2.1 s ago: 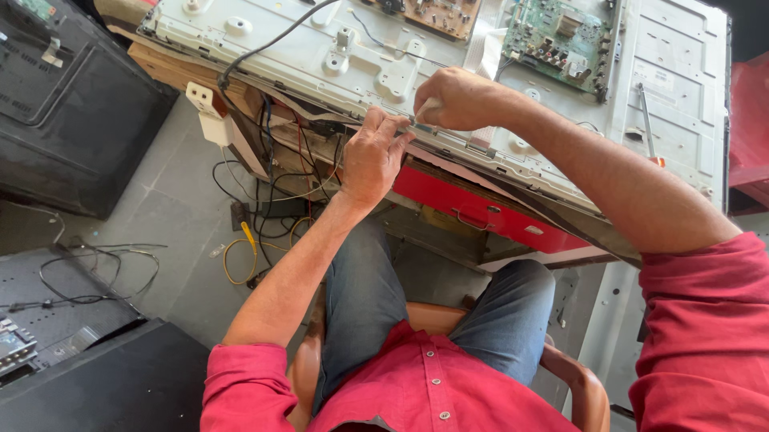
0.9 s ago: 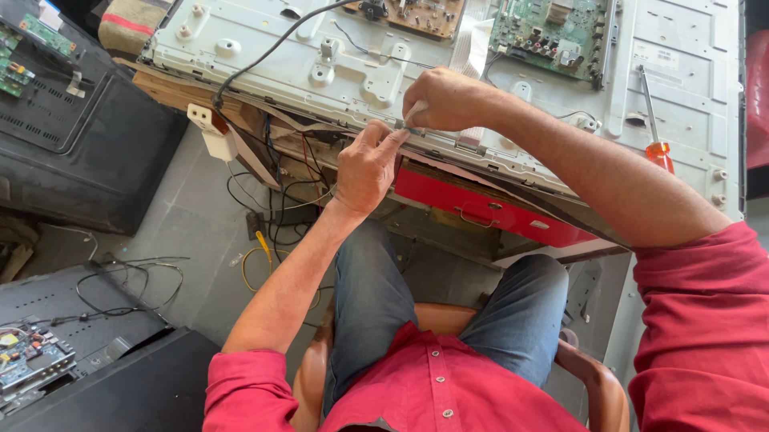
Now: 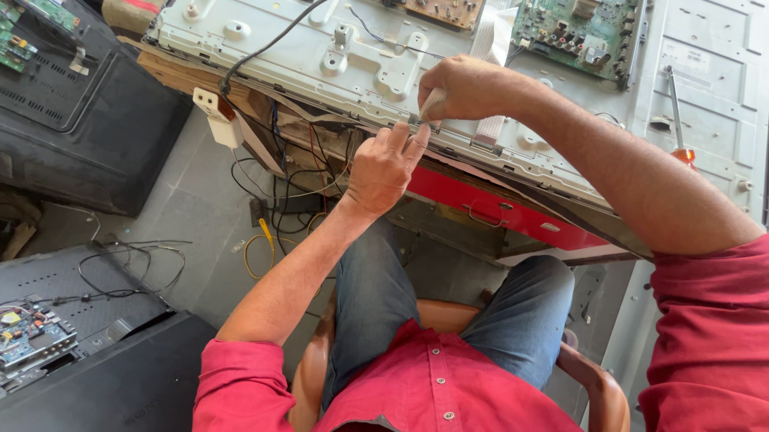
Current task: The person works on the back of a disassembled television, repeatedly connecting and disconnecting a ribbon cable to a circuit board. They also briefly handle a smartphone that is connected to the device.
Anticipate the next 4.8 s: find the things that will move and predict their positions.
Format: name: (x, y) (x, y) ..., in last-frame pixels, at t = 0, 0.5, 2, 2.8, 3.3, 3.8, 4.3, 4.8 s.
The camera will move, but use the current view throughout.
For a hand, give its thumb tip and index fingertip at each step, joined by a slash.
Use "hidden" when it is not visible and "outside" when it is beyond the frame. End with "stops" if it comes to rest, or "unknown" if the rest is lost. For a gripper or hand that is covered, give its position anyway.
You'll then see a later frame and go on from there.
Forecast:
left hand: (409, 150)/(425, 123) (411, 155)/(423, 129) (419, 131)/(418, 123) (411, 144)/(407, 135) (412, 144)/(408, 135) (412, 144)/(408, 134) (414, 144)/(409, 134) (415, 143)/(410, 124)

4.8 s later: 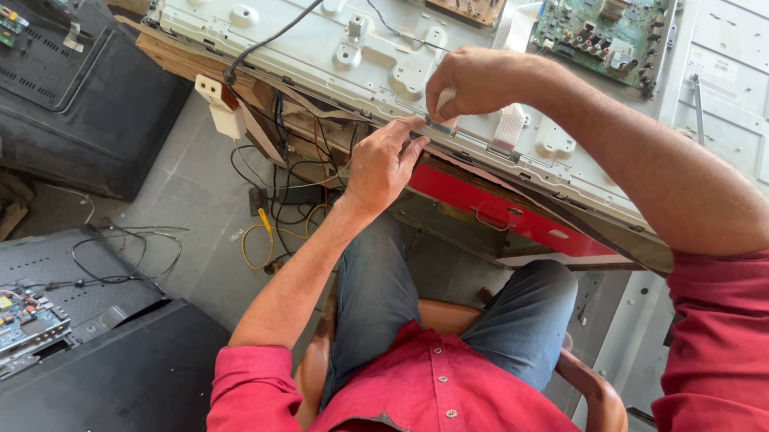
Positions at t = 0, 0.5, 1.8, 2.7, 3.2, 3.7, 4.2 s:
white Y-shaped ribbon cable with blue end: (513, 36) (510, 41) (512, 36) (503, 60) (497, 57) (482, 48) (479, 47)
left hand: (425, 140)/(421, 120) (429, 146)/(437, 124) (422, 166)/(433, 125) (436, 155)/(442, 127) (462, 80)/(447, 66) (475, 56)/(476, 26) outside
right hand: (443, 120)/(433, 117) (440, 119)/(433, 115) (443, 111)/(442, 85) unknown

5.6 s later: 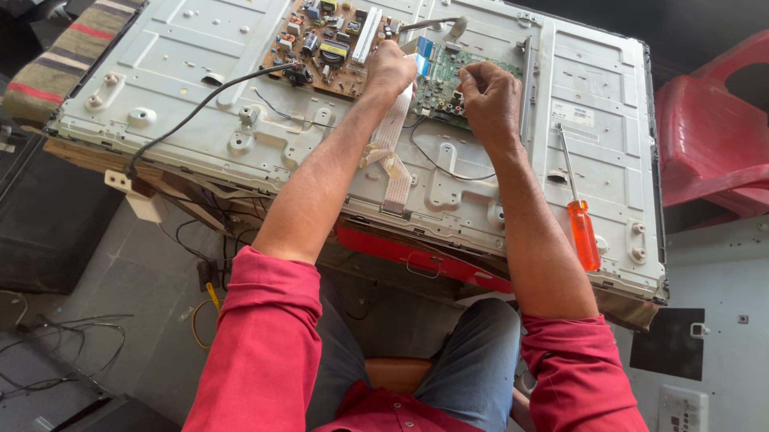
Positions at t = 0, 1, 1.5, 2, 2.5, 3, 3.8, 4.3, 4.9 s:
white Y-shaped ribbon cable with blue end: (392, 125) (392, 127) (392, 128) (392, 128) (390, 125) (396, 122) (405, 127) (416, 131) (399, 121)
left hand: (413, 61)/(415, 67) (415, 62)/(415, 64) (415, 63)/(414, 65) (414, 63)/(410, 61) (415, 65)/(409, 61) (420, 64)/(416, 68) (427, 68)/(426, 70) (442, 68)/(437, 55) (278, 179)/(273, 188)
right hand: (462, 67)/(459, 70) (457, 71)/(455, 72) (457, 73)/(455, 74) (456, 75)/(454, 76) (458, 74)/(456, 72) (452, 84)/(457, 47) (456, 94)/(455, 57) (458, 82)/(451, 52) (471, 74)/(457, 57)

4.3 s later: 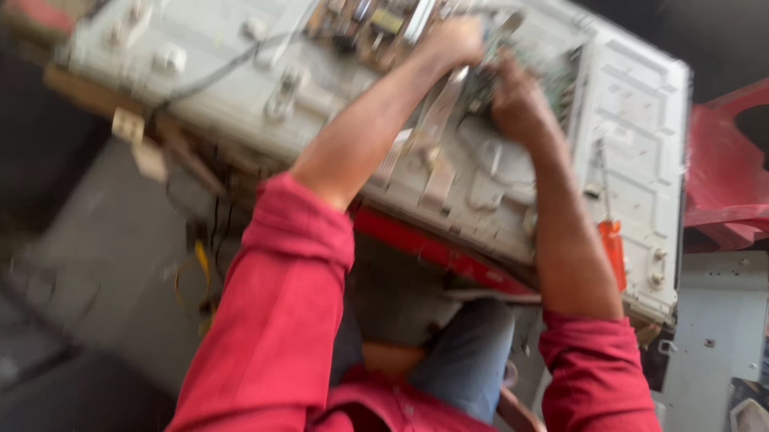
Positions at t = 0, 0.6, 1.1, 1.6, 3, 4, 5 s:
black smartphone: hidden (306, 132) (304, 126) (304, 126) hidden (286, 197) (210, 79)
left hand: (480, 57)/(476, 42) (297, 148)/(288, 157) (322, 242)/(318, 242) (333, 242)/(329, 244) (348, 155)/(330, 133) (305, 223)/(278, 206) (245, 109)/(177, 62)
right hand: (495, 75)/(493, 42) (515, 70)/(504, 49) (512, 88)/(496, 63) (518, 89)/(501, 63) (515, 177)/(523, 154) (504, 136)/(504, 125) (489, 116)/(490, 107)

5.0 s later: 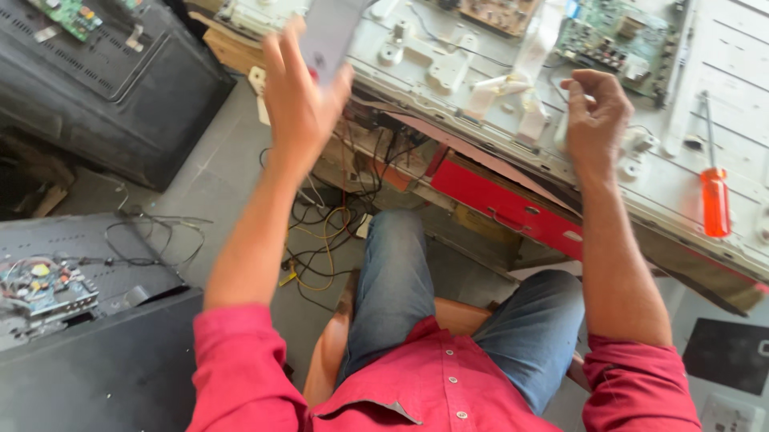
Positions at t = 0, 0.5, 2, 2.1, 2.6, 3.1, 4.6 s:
white Y-shaped ribbon cable with blue end: (537, 48) (537, 48) (524, 77) (524, 75) (517, 81) (519, 81) (530, 89)
black smartphone: (330, 36) outside outside stops
left hand: (346, 73)/(299, 28) (340, 19)/outside (561, 32)/(542, 28) (558, 28)/(546, 21) (556, 32)/(545, 20) (550, 37)/(538, 25) (565, 43)/(556, 42)
right hand: (574, 82)/(575, 73) (557, 91)/(553, 86) (579, 52)/(572, 47) (579, 53)/(571, 44) (568, 55)/(563, 44) (571, 58)/(564, 49) (590, 59)/(580, 52)

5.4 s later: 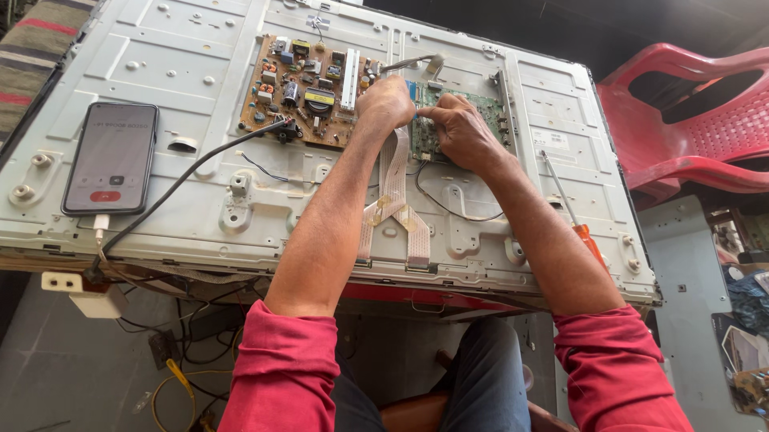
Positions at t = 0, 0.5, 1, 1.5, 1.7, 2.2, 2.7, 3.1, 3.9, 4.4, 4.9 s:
white Y-shaped ribbon cable with blue end: (394, 168) (389, 168) (388, 167) (400, 168) (406, 167) (409, 166) (409, 166) (408, 167) (403, 171) (403, 171) (395, 165)
left hand: (407, 110)/(398, 106) (404, 106)/(396, 101) (400, 102)/(395, 99) (407, 101)/(400, 96) (410, 101)/(405, 98) (417, 103)/(411, 99) (418, 101)/(409, 98) (415, 103)/(412, 101) (416, 104)/(409, 102) (418, 104)/(409, 100) (408, 92)/(399, 95)
right hand: (441, 122)/(417, 113) (437, 114)/(423, 110) (433, 116)/(422, 111) (417, 103)/(429, 112) (423, 107)/(433, 113) (428, 107)/(437, 111) (422, 107)/(441, 115) (429, 108)/(435, 111) (430, 109)/(430, 109) (433, 112)/(427, 108) (424, 114)/(417, 109)

